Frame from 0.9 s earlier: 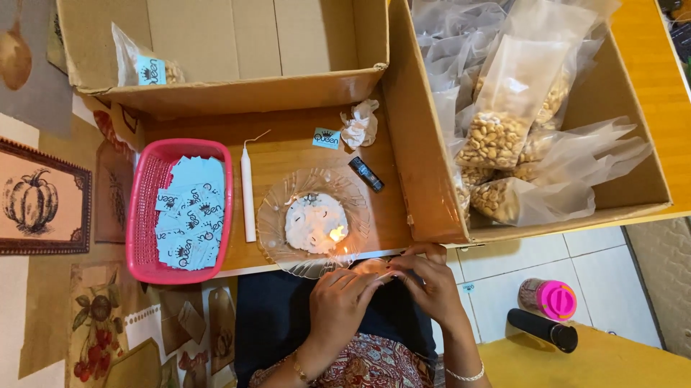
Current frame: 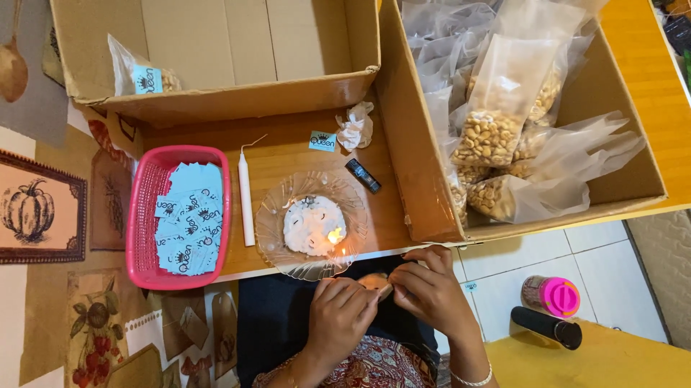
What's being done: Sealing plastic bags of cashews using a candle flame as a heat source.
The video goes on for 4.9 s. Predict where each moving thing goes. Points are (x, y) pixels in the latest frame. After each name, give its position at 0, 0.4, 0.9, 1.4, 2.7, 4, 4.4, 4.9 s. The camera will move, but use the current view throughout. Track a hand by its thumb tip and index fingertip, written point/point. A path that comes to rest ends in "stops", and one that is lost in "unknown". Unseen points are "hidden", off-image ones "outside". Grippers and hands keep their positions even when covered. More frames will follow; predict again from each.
clear plastic bag of cashews: (375, 285) (361, 283) (370, 286) (363, 283) (380, 278) (382, 282) (385, 278) (384, 274)
left hand: (378, 291)/(375, 299) (367, 298)/(366, 304) (372, 299)/(371, 304) (367, 296)/(366, 299) (369, 286)/(371, 283) (320, 288)/(319, 282) (370, 291)/(369, 273) (376, 287)/(381, 281)
right hand: (392, 282)/(393, 280) (377, 299)/(373, 286) (388, 285)/(391, 283) (372, 295)/(373, 285) (389, 285)/(390, 282) (413, 283)/(408, 279) (412, 280)/(409, 277) (392, 284)/(389, 276)

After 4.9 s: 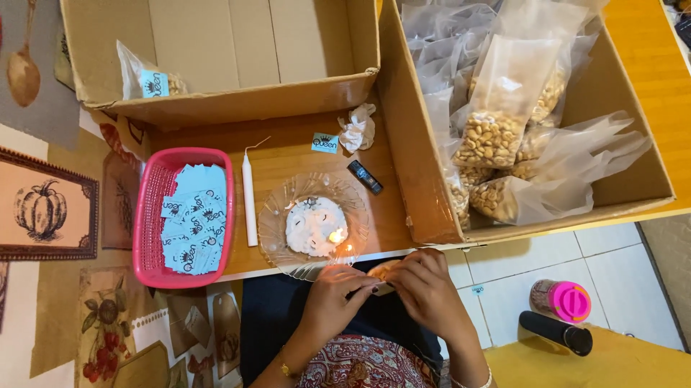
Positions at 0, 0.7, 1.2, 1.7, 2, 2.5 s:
right hand: (391, 284)/(388, 277) (387, 288)/(389, 283) (399, 288)/(394, 271) (421, 270)/(420, 267) (453, 260)/(448, 256) (384, 290)/(384, 283)

